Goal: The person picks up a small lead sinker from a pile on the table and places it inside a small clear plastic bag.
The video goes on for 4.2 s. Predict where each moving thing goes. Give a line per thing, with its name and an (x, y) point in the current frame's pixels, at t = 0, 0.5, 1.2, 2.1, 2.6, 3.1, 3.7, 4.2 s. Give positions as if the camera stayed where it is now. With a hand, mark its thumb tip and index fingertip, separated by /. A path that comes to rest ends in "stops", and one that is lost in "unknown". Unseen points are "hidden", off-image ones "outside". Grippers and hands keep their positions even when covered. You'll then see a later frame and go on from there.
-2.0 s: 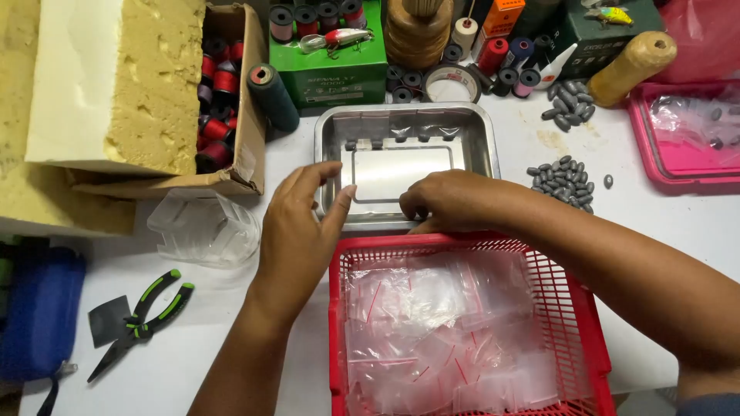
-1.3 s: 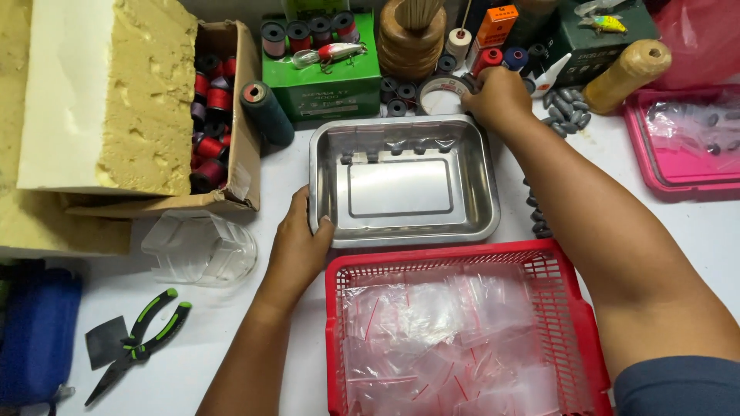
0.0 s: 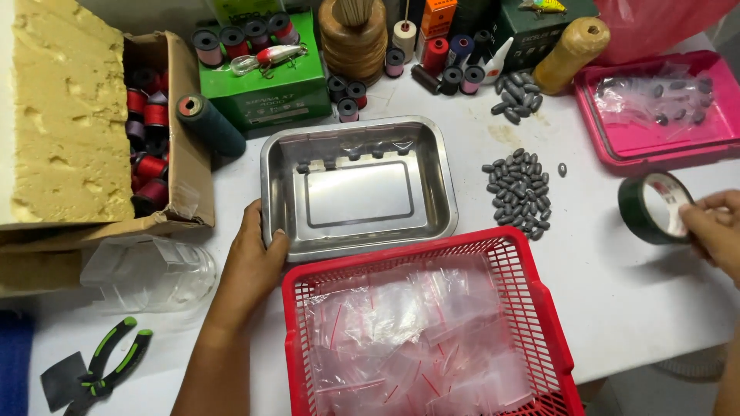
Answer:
dark green tape roll: (656, 208) (655, 231) stops
stainless steel tray: (358, 188) (358, 190) (356, 192) (358, 189) (363, 169) (362, 153) stops
red plastic basket of bags: (422, 343) (422, 343) (422, 343) (422, 343) (422, 343) (422, 343) (400, 315) (401, 300)
small mauve thread spool: (348, 111) (348, 111) (350, 111) (401, 84) (402, 78) stops
left hand: (278, 233)/(278, 205) (278, 240)/(272, 211) (275, 243)/(271, 216) (278, 230)/(274, 230) (287, 209)/(282, 207) (285, 189)/(281, 186) (251, 249)/(266, 220) (277, 244)/(270, 201)
right hand: (684, 207)/(694, 209) (673, 159)/(673, 174) (347, 117)/(341, 102) (415, 84)/(416, 86) (452, 89)/(452, 90) (579, 411)/(546, 332) (504, 374)/(500, 331) (506, 343)/(493, 316)

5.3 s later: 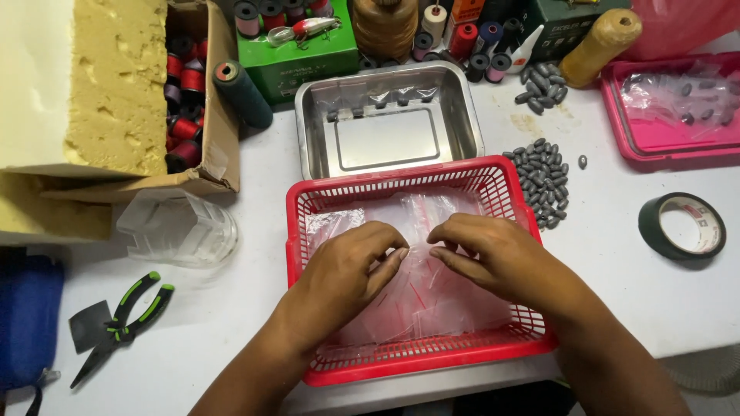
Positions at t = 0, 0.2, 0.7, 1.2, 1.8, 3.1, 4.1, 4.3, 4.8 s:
small clear zip bag: hidden hidden hidden hidden hidden (423, 301) (422, 296) (423, 286) (419, 246)
left hand: (406, 252)/(405, 253) (372, 266)/(376, 264) (275, 216)/(284, 247) (280, 209)/(283, 240) (250, 210)/(267, 236) (391, 231)/(392, 231) (429, 306)/(412, 289) (419, 291)/(409, 282) (409, 247)/(404, 241)
right hand: (435, 252)/(432, 248) (468, 252)/(458, 245) (566, 178)/(535, 182) (561, 183)/(536, 191) (732, 132)/(697, 132) (453, 314)/(435, 315) (438, 297)/(443, 292) (440, 293)/(441, 287) (434, 252)/(439, 248)

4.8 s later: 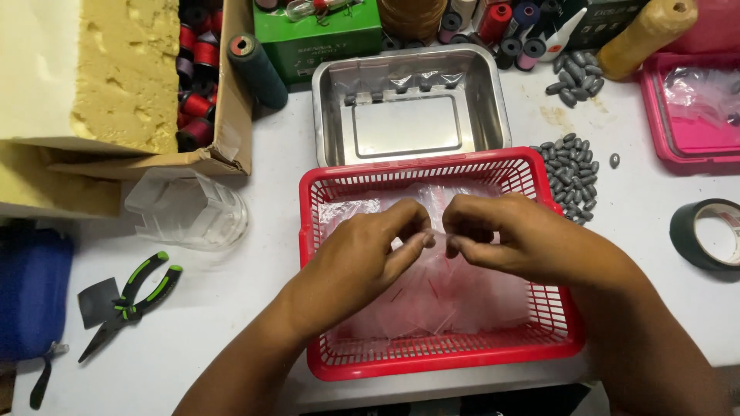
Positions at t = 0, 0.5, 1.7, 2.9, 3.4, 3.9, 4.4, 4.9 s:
small clear zip bag: (438, 242) (436, 234) (442, 241) (444, 245) (436, 254) (439, 254) (432, 255) (442, 251)
left hand: (428, 243)/(423, 236) (423, 232)/(423, 225) (431, 247)/(434, 239) (435, 247)/(434, 248) (449, 289)/(445, 232) (430, 260)/(435, 248) (431, 260)/(439, 238) (441, 249)/(439, 247)
right hand: (453, 249)/(459, 245) (452, 230)/(445, 225) (456, 248)/(453, 243) (459, 252)/(463, 260) (462, 252)/(468, 261) (466, 249)/(458, 224) (458, 254)/(453, 248) (467, 239)/(456, 252)

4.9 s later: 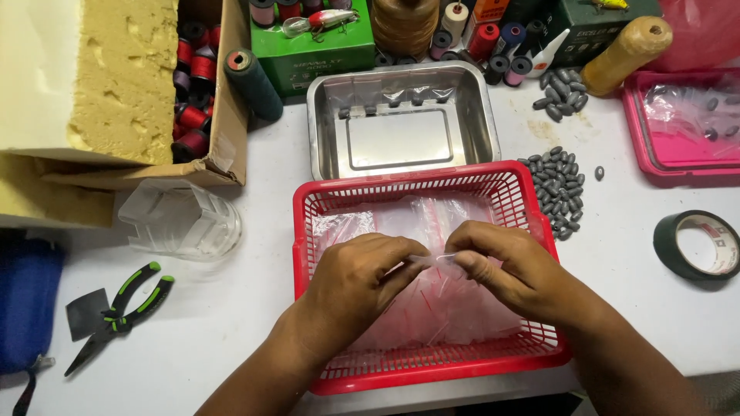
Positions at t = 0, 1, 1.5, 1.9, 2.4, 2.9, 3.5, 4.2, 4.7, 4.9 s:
small clear zip bag: (432, 262) (438, 264) (443, 271) (448, 272) (436, 272) (434, 272) (433, 287) (432, 283) (440, 255) (437, 264)
left hand: (431, 261)/(429, 258) (434, 269)/(432, 274) (432, 273)/(432, 274) (446, 288)/(453, 263) (438, 281)/(439, 255) (445, 306)/(440, 250) (440, 287)/(427, 286) (439, 280)/(422, 280) (428, 276)/(420, 225) (429, 278)/(424, 277)
right hand: (456, 251)/(446, 263) (448, 285)/(431, 262) (452, 288)/(429, 274) (450, 288)/(439, 295) (436, 319)/(425, 296) (445, 294)/(412, 281) (440, 315)/(438, 316) (434, 311)/(424, 310) (458, 273)/(413, 248) (458, 281)/(411, 254)

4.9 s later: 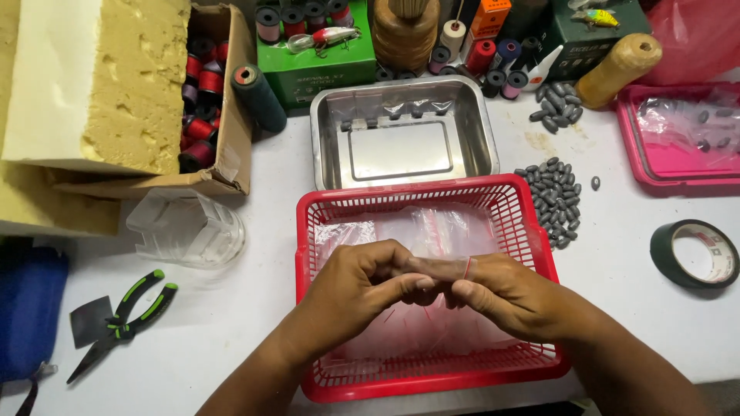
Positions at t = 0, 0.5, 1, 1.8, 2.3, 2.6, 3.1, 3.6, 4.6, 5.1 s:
small clear zip bag: (437, 270) (439, 269) (437, 268) (438, 281) (434, 275) (441, 277) (440, 278) (438, 267) (427, 278) (426, 282)
left hand: (429, 283)/(424, 282) (430, 282)/(425, 296) (430, 293)/(426, 301) (424, 274)/(417, 276) (420, 263)/(407, 262) (425, 270)/(410, 267) (420, 268)/(409, 270) (399, 249)/(398, 224) (444, 289)/(430, 257) (442, 297)/(434, 259)
right hand: (458, 286)/(412, 261) (456, 291)/(417, 256) (452, 291)/(419, 260) (448, 301)/(415, 288) (442, 295)/(415, 285) (441, 305)/(426, 295) (450, 298)/(418, 288) (453, 289)/(417, 269) (450, 302)/(426, 284) (439, 313)/(415, 294)

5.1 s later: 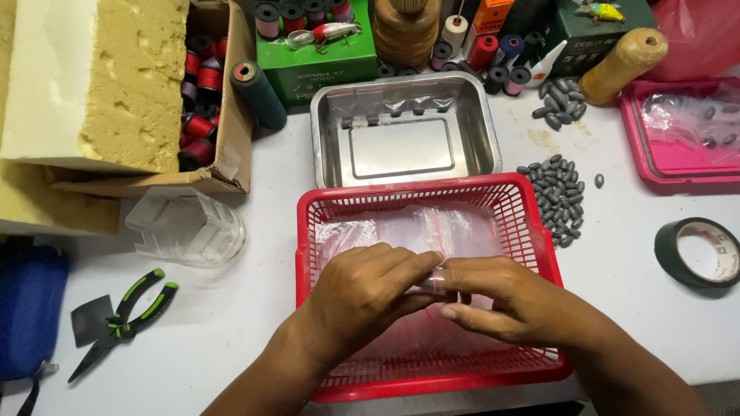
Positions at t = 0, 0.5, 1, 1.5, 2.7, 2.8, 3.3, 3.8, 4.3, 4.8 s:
small clear zip bag: (428, 282) (429, 280) (429, 275) (431, 282) (431, 294) (431, 297) (433, 272) (433, 270) (426, 275) (428, 279)
left hand: (444, 297)/(436, 259) (441, 300)/(437, 255) (433, 300)/(425, 230) (436, 309)/(436, 241) (431, 276)/(423, 280) (432, 278)/(424, 282) (441, 291)/(431, 251) (445, 291)/(441, 247) (439, 286)/(435, 252) (441, 292)/(437, 260)
right hand: (441, 314)/(417, 295) (442, 325)/(429, 307) (459, 294)/(418, 271) (440, 318)/(407, 278) (440, 325)/(420, 318) (440, 324)/(419, 317) (447, 294)/(422, 284) (438, 315)/(427, 300) (438, 317)/(421, 289) (438, 319)/(428, 297)

